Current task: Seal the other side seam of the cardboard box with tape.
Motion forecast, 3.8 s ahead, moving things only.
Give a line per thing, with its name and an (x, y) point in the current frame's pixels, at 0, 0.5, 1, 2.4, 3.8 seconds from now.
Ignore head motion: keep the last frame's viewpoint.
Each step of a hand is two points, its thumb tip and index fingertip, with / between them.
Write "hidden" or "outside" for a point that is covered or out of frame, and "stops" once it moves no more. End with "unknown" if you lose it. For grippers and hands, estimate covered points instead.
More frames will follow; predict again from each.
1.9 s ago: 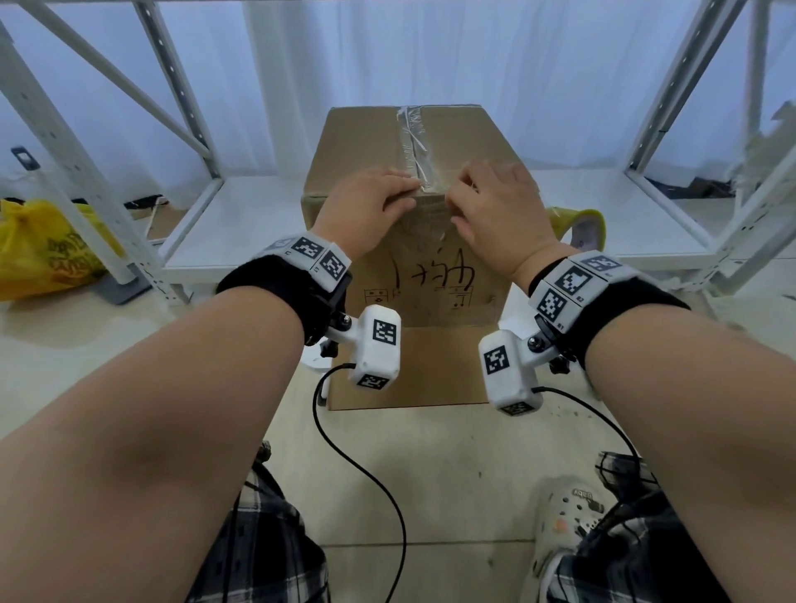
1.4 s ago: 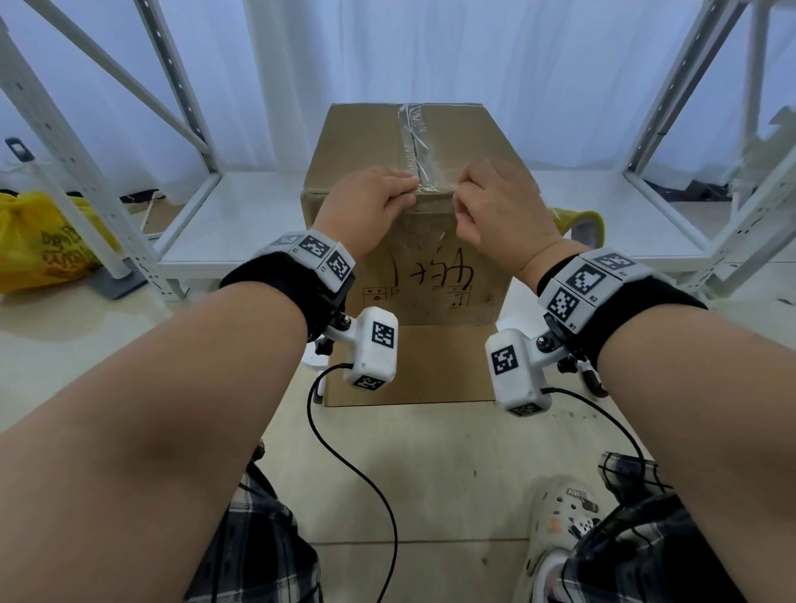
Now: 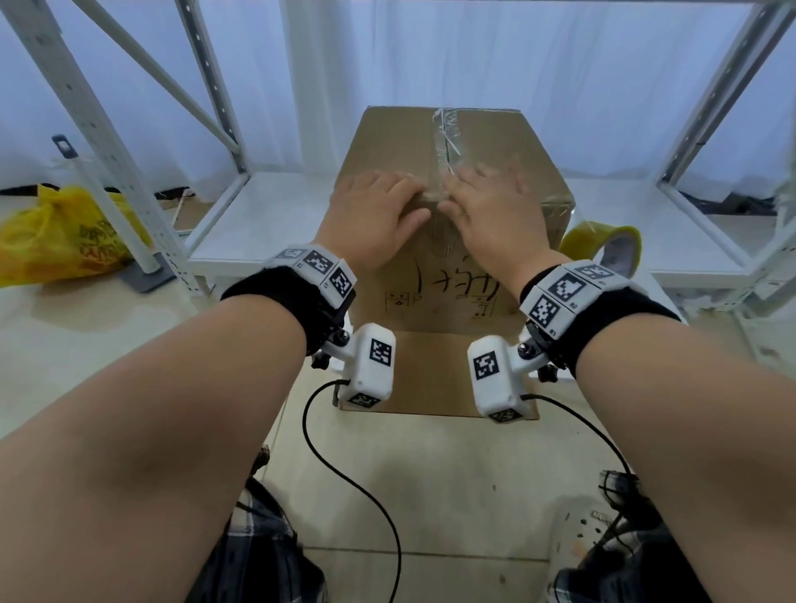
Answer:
yellowish roll of clear tape: (603, 249) (603, 249) (603, 249) (623, 256) (574, 277)
left hand: (425, 209)/(423, 182) (461, 200)/(450, 199) (515, 203)/(496, 196) (576, 206)/(584, 200) (513, 193)/(491, 181)
right hand: (442, 198)/(444, 167) (485, 222)/(483, 181) (581, 179)/(567, 168) (560, 242)/(592, 216) (539, 257)/(540, 197)

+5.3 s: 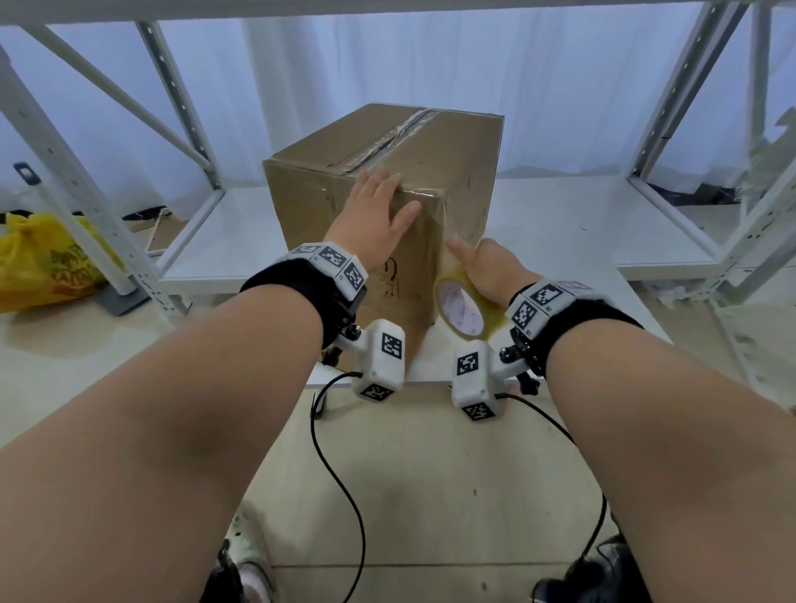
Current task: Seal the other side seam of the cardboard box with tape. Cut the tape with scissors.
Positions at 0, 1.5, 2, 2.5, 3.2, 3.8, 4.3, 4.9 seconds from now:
yellowish roll of clear tape: (468, 305) (497, 303) (497, 303) (497, 303) (482, 289) (460, 306) (453, 305) (453, 306)
black-handled scissors: hidden (633, 336) (589, 303) (568, 245) (544, 249) (533, 282) (515, 257) (519, 250)
left hand: (414, 204)/(396, 174) (538, 239)/(533, 251) (493, 245)/(475, 261) (540, 251)/(543, 244) (464, 259)/(455, 262) (447, 258)/(452, 266) (440, 260)/(445, 267) (440, 260)/(445, 268)
right hand: (449, 237)/(466, 266) (628, 352)/(637, 356) (579, 309)/(602, 321) (527, 263)/(527, 256) (512, 285)/(534, 257) (518, 298)/(512, 272) (509, 280)/(497, 267) (515, 272)/(508, 260)

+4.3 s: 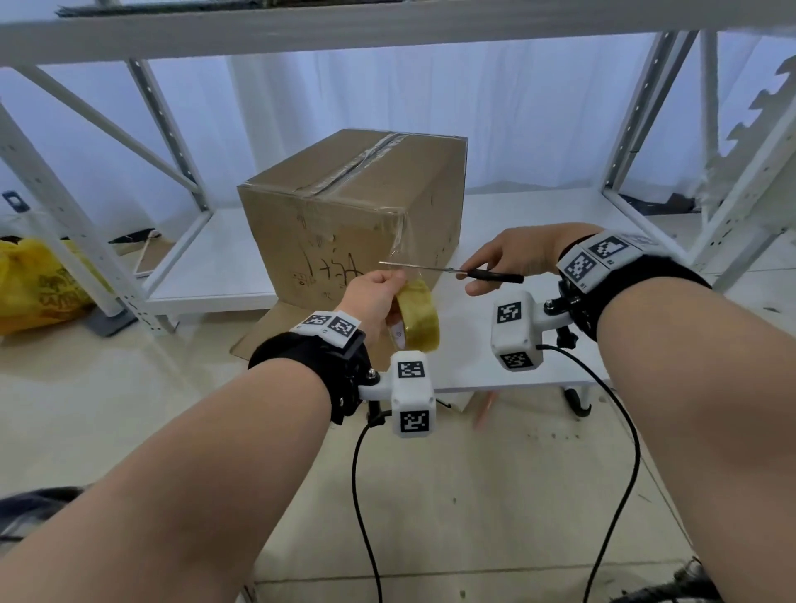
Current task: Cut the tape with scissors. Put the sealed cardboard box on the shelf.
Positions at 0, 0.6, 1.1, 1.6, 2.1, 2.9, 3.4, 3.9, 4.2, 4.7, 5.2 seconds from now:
brown cardboard box with handwriting: (357, 224) (357, 224) (357, 224) (357, 224) (357, 224) (357, 232) (359, 235) (349, 244) (343, 243) (343, 241) (337, 240)
yellowish roll of clear tape: (414, 317) (410, 317) (443, 350) (533, 293) (543, 302) (478, 301) stops
black-handled scissors: (460, 271) (459, 264) (507, 311) (613, 341) (596, 335) (569, 329) (539, 323) (539, 323) (539, 323) (539, 323) hidden
left hand: (404, 275)/(407, 281) (403, 275)/(408, 282) (447, 307)/(442, 313) (540, 303)/(546, 280) (544, 314)/(552, 292) (370, 224)/(395, 198) (377, 235)/(380, 191) (415, 231)/(404, 201) (414, 232)/(404, 201) (414, 234)/(404, 203) (422, 225)/(437, 201)
right hand: (464, 291)/(456, 280) (468, 284)/(464, 273) (505, 332)/(517, 317) (585, 348)/(620, 344) (586, 351)/(613, 353) (418, 255)/(439, 216) (396, 253)/(414, 245) (457, 248)/(455, 247) (450, 252)/(445, 244) (439, 257)/(436, 262) (459, 239)/(448, 223)

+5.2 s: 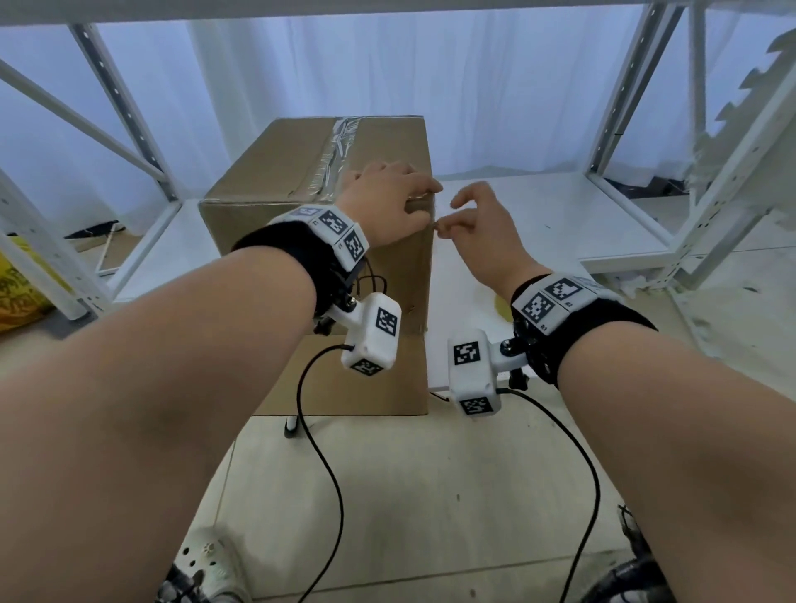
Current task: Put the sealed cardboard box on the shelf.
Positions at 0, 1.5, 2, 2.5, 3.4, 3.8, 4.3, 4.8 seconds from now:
brown cardboard box with handwriting: (326, 230) (336, 237) (340, 235) (338, 238) (306, 74) (331, 143) (337, 165) (316, 107)
left hand: (426, 211)/(440, 185) (395, 214)/(394, 182) (373, 209)/(376, 181) (238, 186)/(200, 203) (108, 109)/(75, 126) (203, 202)/(176, 222) (152, 151)/(183, 192) (103, 111)/(147, 143)
right hand: (465, 227)/(454, 209) (413, 225)/(414, 189) (414, 208)/(408, 188) (386, 182)/(415, 204) (402, 95)/(424, 60) (422, 221)/(453, 214) (386, 222)/(431, 208) (427, 116)/(441, 145)

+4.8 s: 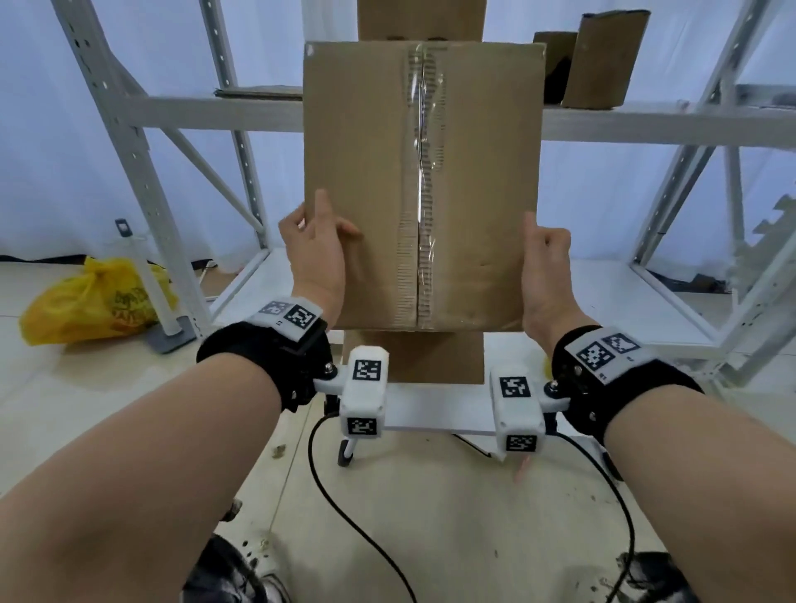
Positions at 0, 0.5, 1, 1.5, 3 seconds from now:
brown cardboard box with handwriting: (423, 199) (425, 290) (426, 301) (415, 272) (427, 289)
left hand: (320, 201)/(331, 219) (290, 218)/(323, 254) (315, 163)/(309, 221) (310, 164)/(302, 206) (360, 246)/(344, 263)
right hand: (520, 221)/(525, 239) (502, 276)/(504, 273) (563, 169)/(544, 237) (525, 187)/(527, 225) (505, 243)/(505, 274)

